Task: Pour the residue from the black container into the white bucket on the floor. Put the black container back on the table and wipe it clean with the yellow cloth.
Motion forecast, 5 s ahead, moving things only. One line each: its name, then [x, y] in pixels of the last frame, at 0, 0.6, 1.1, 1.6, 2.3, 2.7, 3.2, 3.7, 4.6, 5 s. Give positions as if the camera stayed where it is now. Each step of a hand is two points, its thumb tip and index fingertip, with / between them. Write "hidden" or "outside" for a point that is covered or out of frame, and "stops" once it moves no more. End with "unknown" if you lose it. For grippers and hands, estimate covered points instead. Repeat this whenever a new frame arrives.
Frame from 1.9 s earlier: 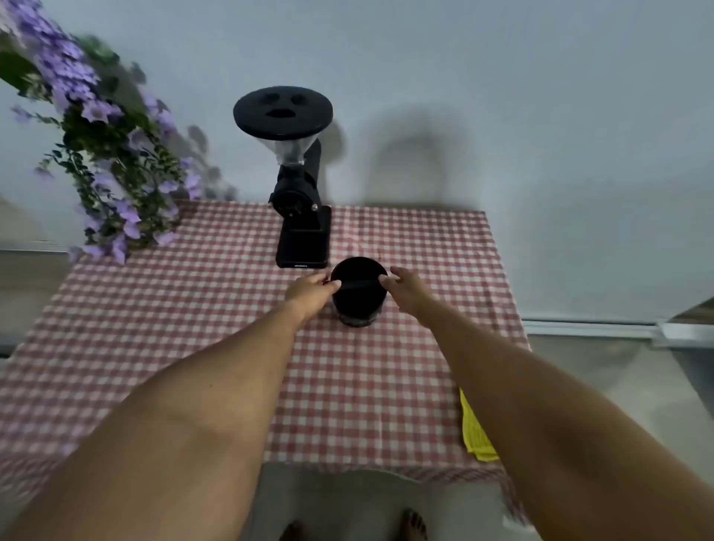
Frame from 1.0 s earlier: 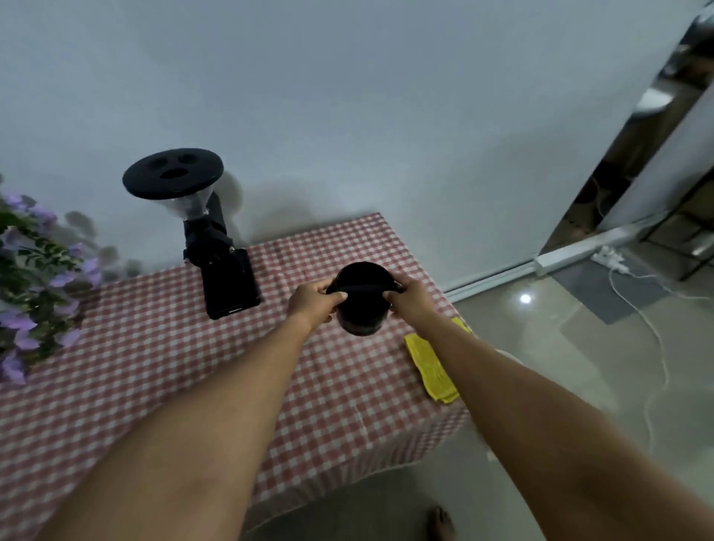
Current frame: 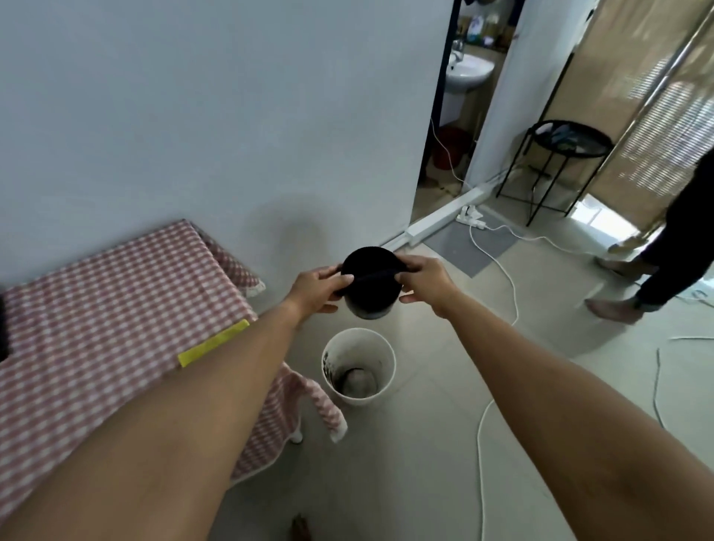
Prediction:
black round container: [371, 282] [363, 259] [360, 286] [359, 330] [354, 350] [359, 348] [357, 342] [367, 340] [347, 246] [232, 294]
left hand: [351, 280]/[343, 269] [354, 251]/[361, 250] [360, 281]/[351, 273] [358, 326]/[348, 319] [365, 351]/[350, 338] [367, 362]/[359, 340] [362, 362]/[366, 338] [369, 335]/[358, 327] [329, 227]/[330, 238] [193, 298]/[188, 299]
right hand: [404, 282]/[391, 261] [389, 254]/[376, 238] [381, 279]/[372, 265] [375, 320]/[365, 310] [385, 353]/[384, 337] [394, 354]/[386, 338] [394, 355]/[387, 339] [381, 334]/[382, 324] [365, 229]/[363, 222] [252, 265]/[251, 254]

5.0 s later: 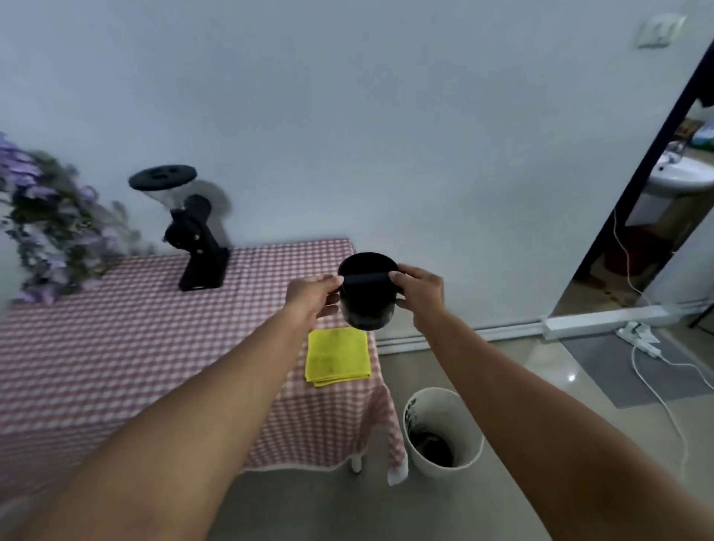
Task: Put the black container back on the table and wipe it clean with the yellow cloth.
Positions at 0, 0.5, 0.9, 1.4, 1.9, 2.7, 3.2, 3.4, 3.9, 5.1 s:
black round container: [367, 291] [236, 312] [226, 305] [235, 303] [246, 306] [262, 319] [258, 320] [254, 319] [252, 314] [239, 314]
yellow cloth: [338, 356] [338, 356] [338, 356] [338, 356] [338, 356] [338, 356] [327, 355] [319, 355] [266, 297] [263, 322]
left hand: [342, 283]/[339, 283] [205, 303]/[204, 301] [197, 302]/[198, 294] [211, 298]/[214, 293] [239, 303]/[245, 284] [253, 306]/[260, 296] [259, 292]/[259, 299] [256, 296]/[255, 299] [251, 302]/[252, 299] [228, 312]/[232, 306]
right hand: [389, 276]/[391, 268] [264, 298]/[262, 288] [248, 292]/[249, 284] [255, 293]/[257, 288] [257, 290]/[261, 281] [316, 329]/[338, 329] [336, 344]/[360, 346] [331, 335]/[339, 347] [260, 298]/[265, 296] [261, 299]/[268, 304]

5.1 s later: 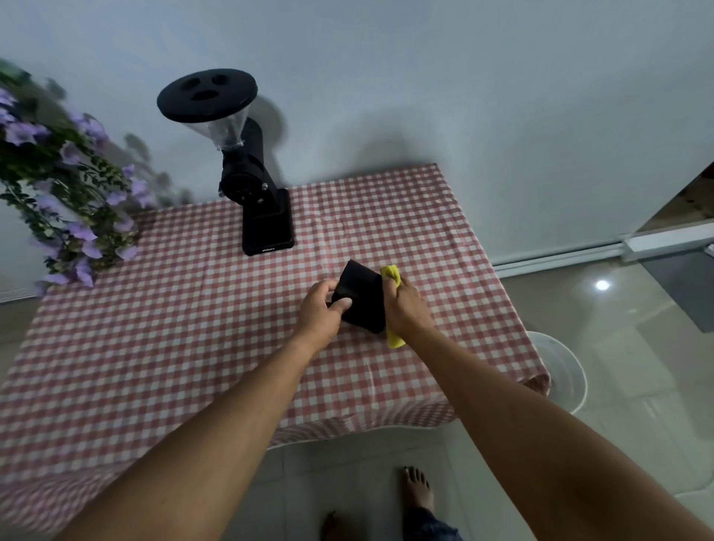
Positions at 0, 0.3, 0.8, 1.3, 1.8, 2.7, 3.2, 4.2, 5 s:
black round container: [361, 298] [360, 296] [363, 303] [362, 292] [357, 291] [356, 306] [343, 311] [348, 313] [349, 308]
yellow cloth: [392, 306] [400, 290] [402, 316] [385, 306] [375, 282] [383, 310] [364, 315] [372, 312] [375, 315]
left hand: [347, 298]/[348, 287] [354, 300]/[355, 285] [352, 287]/[357, 279] [354, 294]/[358, 288] [349, 298]/[356, 293] [362, 276]/[353, 285] [339, 292]/[329, 282] [334, 309]/[335, 284] [346, 306]/[337, 288]
right hand: [390, 277]/[388, 277] [373, 273]/[372, 258] [383, 287]/[385, 276] [387, 274]/[383, 269] [375, 265]/[368, 257] [384, 288]/[377, 285] [368, 283]/[363, 287] [376, 278]/[370, 278] [384, 285]/[371, 295]

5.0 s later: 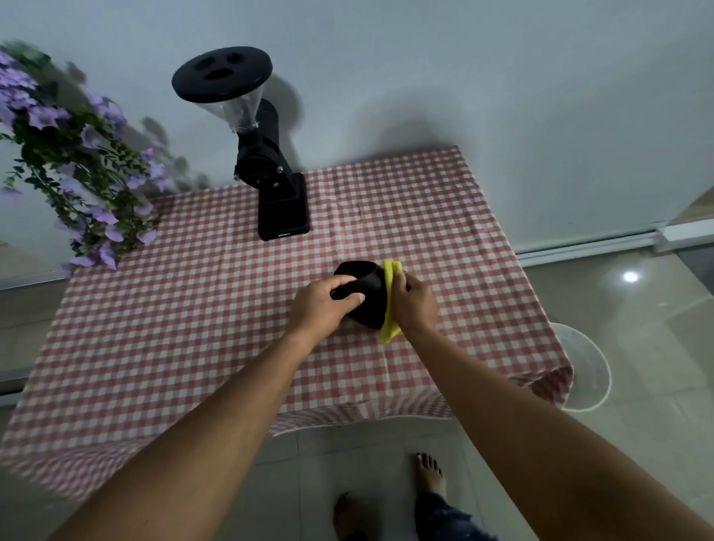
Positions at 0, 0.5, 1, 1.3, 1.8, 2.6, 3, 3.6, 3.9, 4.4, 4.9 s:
black round container: [364, 294] [358, 292] [357, 290] [360, 297] [353, 302] [350, 301] [356, 304] [357, 302] [359, 303] [356, 308] [359, 300]
yellow cloth: [390, 301] [384, 295] [380, 278] [387, 300] [372, 286] [372, 288] [386, 301] [372, 291] [383, 293] [387, 305] [404, 312]
left hand: [361, 292]/[352, 275] [353, 307]/[354, 293] [355, 309]/[358, 294] [353, 293]/[340, 280] [345, 306]/[343, 297] [341, 308]/[336, 290] [339, 311]/[336, 294] [345, 301]/[342, 283] [348, 307]/[345, 289] [338, 315]/[337, 297] [348, 306]/[337, 287]
right hand: [400, 272]/[387, 282] [389, 271]/[380, 274] [387, 271]/[379, 264] [391, 278]/[385, 283] [382, 282]/[377, 275] [378, 280]/[371, 273] [388, 277]/[378, 284] [369, 263]/[366, 263] [386, 262]/[378, 267] [387, 273]/[376, 282] [413, 285]/[412, 302]

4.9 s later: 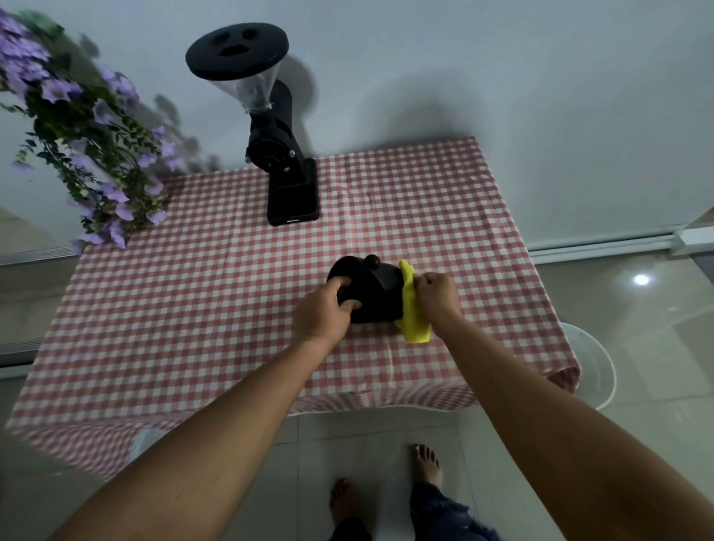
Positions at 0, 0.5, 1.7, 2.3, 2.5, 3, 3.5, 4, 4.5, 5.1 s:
black round container: [367, 290] [371, 278] [375, 289] [377, 293] [376, 283] [370, 265] [364, 253] [371, 257] [369, 255] [373, 243]
yellow cloth: [412, 305] [388, 272] [399, 276] [372, 251] [390, 250] [405, 262] [388, 294] [411, 269] [439, 257] [386, 289]
left hand: [356, 295]/[346, 276] [374, 285]/[359, 272] [344, 279]/[349, 257] [374, 274]/[366, 260] [366, 270]/[353, 260] [369, 251]/[342, 247] [362, 241]/[334, 240] [370, 251]/[342, 248] [358, 248]/[332, 244] [362, 242]/[334, 239]
right hand: [422, 278]/[420, 294] [393, 263]/[394, 251] [408, 278]/[407, 285] [386, 267]/[380, 252] [409, 258]/[407, 257] [403, 250]/[399, 232] [383, 272]/[371, 265] [416, 246]/[404, 255] [452, 231]/[440, 226] [399, 272]/[397, 277]

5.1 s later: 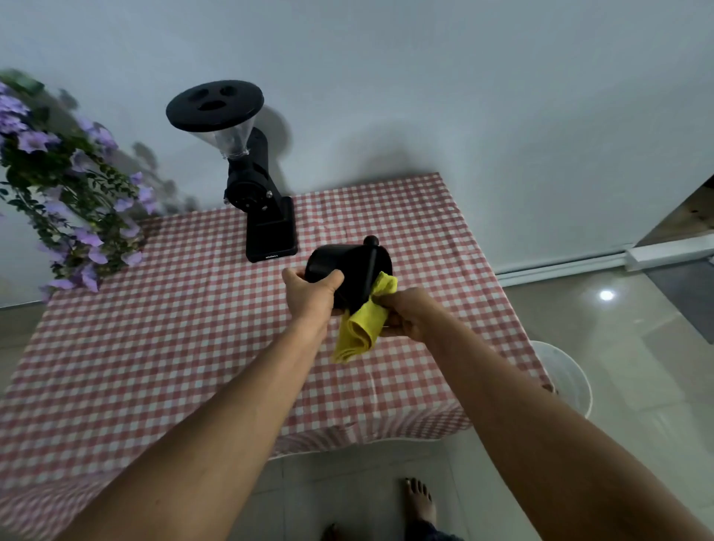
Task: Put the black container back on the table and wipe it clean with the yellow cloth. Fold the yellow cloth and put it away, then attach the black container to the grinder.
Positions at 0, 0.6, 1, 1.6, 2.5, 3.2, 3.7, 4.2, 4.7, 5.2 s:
black round container: [349, 276] [354, 295] [350, 291] [362, 305] stops
yellow cloth: [365, 319] [393, 292] [386, 293] [398, 296] [435, 288] [515, 311] [498, 339] [476, 347] stops
left hand: [339, 275]/[312, 273] [356, 278]/[344, 284] [346, 280]/[338, 287] [354, 297]/[342, 296] [376, 246]/[354, 233] [491, 297]/[489, 295] [478, 305]/[468, 309] [448, 318]/[437, 313] [477, 353]/[451, 315] [402, 278]/[399, 260]
right hand: [376, 302]/[374, 307] [390, 266]/[392, 275] [384, 274]/[382, 279] [404, 276]/[399, 288] [459, 242]/[433, 260] [548, 284]/[537, 288] [535, 318]/[528, 317] [511, 317]/[504, 306] [496, 341]/[489, 309] [440, 278]/[436, 268]

